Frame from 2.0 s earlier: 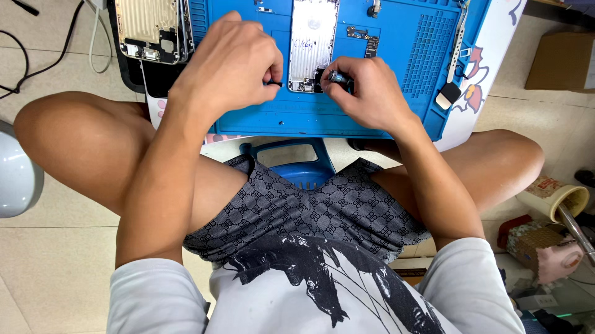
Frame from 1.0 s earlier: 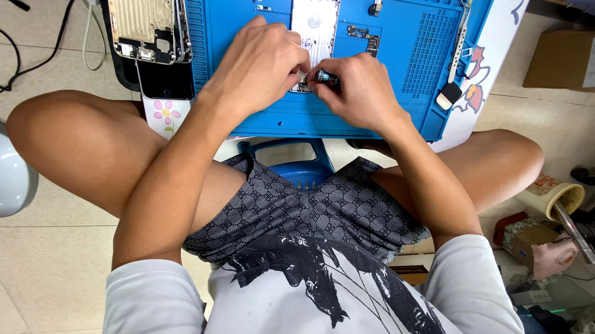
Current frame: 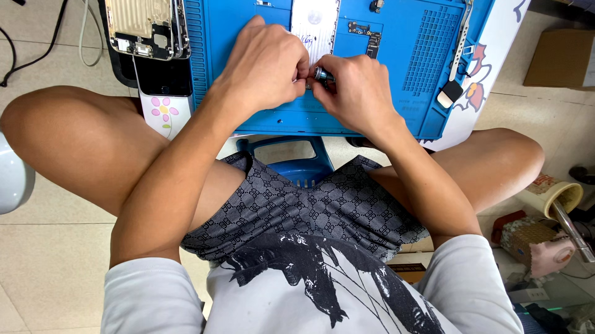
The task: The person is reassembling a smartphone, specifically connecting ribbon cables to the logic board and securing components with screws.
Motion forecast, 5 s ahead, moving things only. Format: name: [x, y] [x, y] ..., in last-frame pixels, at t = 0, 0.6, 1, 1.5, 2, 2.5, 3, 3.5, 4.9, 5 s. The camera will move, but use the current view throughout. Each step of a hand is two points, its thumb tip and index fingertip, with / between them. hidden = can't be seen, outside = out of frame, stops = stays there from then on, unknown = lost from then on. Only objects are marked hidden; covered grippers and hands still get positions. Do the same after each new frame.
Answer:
blue precision screwdriver: [323, 74] [333, 72] [332, 70] [331, 70] [330, 70] [405, 63] [373, 133] [361, 131] [400, 56] [398, 57]
left hand: [298, 75]/[299, 79] [305, 82]/[302, 77] [302, 81]/[303, 78] [302, 73]/[299, 84] [302, 69]/[304, 74] [297, 68]/[303, 76] [303, 69]/[307, 77] [306, 71]/[308, 77] [353, 69]/[356, 52] [359, 61]/[360, 53]
right hand: [318, 79]/[321, 78] [318, 79]/[317, 78] [317, 78]/[318, 77] [318, 79]/[318, 77] [317, 78]/[318, 76] [389, 58]/[366, 71] [363, 124]/[353, 126] [350, 124]/[345, 123] [399, 49]/[387, 51] [397, 49]/[384, 52]

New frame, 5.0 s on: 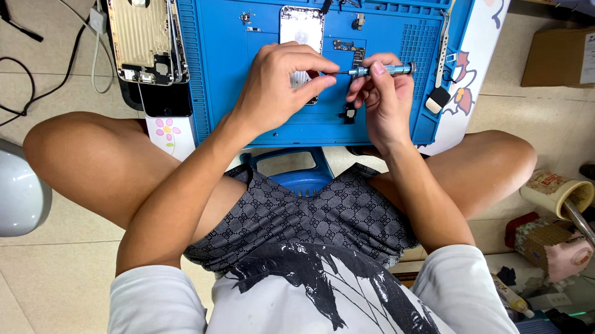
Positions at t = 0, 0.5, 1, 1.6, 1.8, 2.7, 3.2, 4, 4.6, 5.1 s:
blue precision screwdriver: [377, 71] [393, 75] [401, 86] [396, 88] [395, 87] [394, 88] [382, 85] [345, 88] stops
left hand: [339, 77]/[339, 70] [346, 88]/[340, 80] [347, 90]/[343, 78] [350, 92]/[345, 83] [349, 93]/[345, 83] [349, 94]/[346, 69] [296, 90]/[294, 85] [301, 90]/[296, 92] [298, 89]/[294, 96] [295, 87]/[290, 94]
right hand: [376, 64]/[365, 67] [394, 69]/[381, 70] [393, 81]/[383, 82] [385, 83]/[376, 81] [384, 82]/[375, 81] [387, 80]/[374, 81] [370, 79]/[362, 80] [324, 87]/[321, 88] stops

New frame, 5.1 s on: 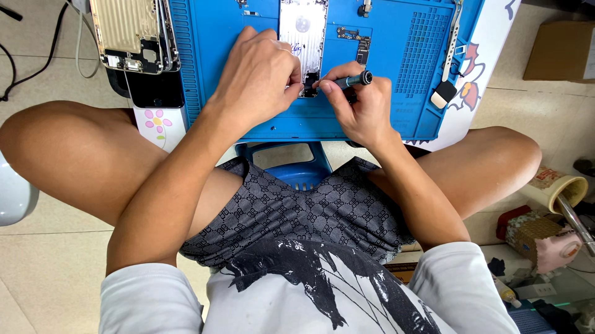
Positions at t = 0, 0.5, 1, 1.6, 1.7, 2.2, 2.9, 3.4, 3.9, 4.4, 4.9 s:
blue precision screwdriver: [348, 81] [345, 82] [347, 81] [347, 80] [347, 81] [346, 81] [347, 81] [346, 82] [346, 82] [346, 83] [334, 91]
left hand: [296, 77]/[290, 84] [295, 80]/[290, 86] [298, 77]/[292, 81] [292, 83]/[285, 86] [294, 81]/[285, 85] [295, 78]/[292, 89] [292, 72]/[284, 79] [295, 80]/[285, 78] [296, 79]/[291, 81] [296, 79]/[285, 74] [299, 79]/[283, 71]
right hand: [326, 80]/[323, 83] [323, 82]/[325, 84] [325, 80]/[323, 84] [325, 79]/[324, 85] [325, 80]/[324, 85] [326, 80]/[325, 87] [325, 80]/[326, 86] [324, 81]/[325, 85] [324, 81]/[325, 85] [324, 82]/[322, 86] [314, 88]/[317, 86]

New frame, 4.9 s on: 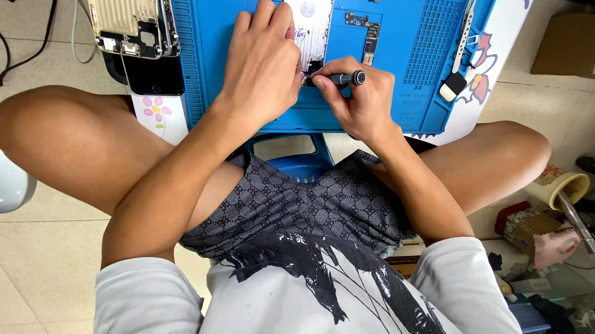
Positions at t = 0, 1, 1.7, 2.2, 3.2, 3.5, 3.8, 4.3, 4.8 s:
blue precision screwdriver: [339, 80] [331, 85] [331, 83] [330, 77] [306, 79] [313, 80] stops
right hand: [319, 76]/[322, 75] [308, 83]/[317, 78] [309, 80]/[316, 76] [308, 78]/[328, 56] [304, 74]/[312, 69] [300, 79]/[339, 80] [306, 81]/[334, 80] [306, 86]/[336, 80] [303, 86]/[337, 80]

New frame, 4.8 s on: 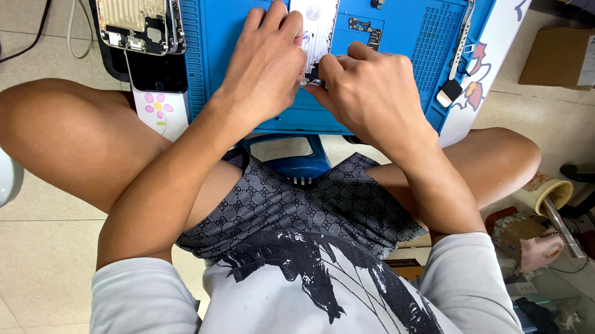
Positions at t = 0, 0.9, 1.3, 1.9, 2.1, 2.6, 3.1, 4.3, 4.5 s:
right hand: [309, 88]/[343, 83] [317, 85]/[346, 79] [316, 88]/[339, 80] [303, 84]/[348, 92] [318, 89]/[334, 79] [314, 86]/[332, 81] [310, 94]/[334, 88] [301, 73]/[338, 68] [328, 76]/[344, 75]

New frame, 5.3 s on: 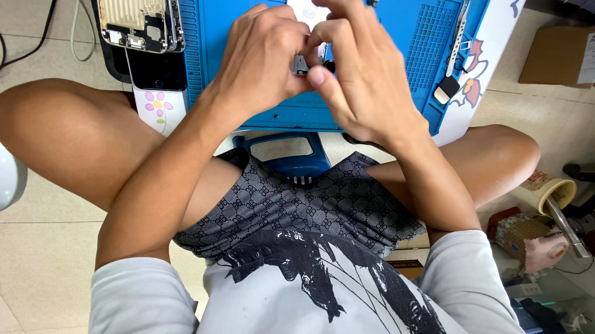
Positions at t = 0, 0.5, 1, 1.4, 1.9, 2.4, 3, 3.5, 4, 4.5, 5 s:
blue precision screwdriver: [327, 66] [319, 72] [312, 74] [310, 77] [316, 72] stops
left hand: [315, 69]/[305, 65] [338, 75]/[316, 70] [328, 84]/[318, 71] [321, 88]/[316, 77] [335, 83]/[323, 70] [342, 75]/[317, 66] [333, 84]/[318, 75] [324, 81]/[342, 67] [327, 83]/[333, 78] [329, 82]/[341, 68] [342, 85]/[343, 55]
right hand: [317, 69]/[317, 48] [324, 67]/[339, 67] [319, 78]/[337, 74] [316, 80]/[333, 78] [323, 75]/[343, 74] [316, 77]/[338, 76] [317, 77]/[342, 77] [326, 72]/[343, 68] [317, 78]/[337, 73] stops

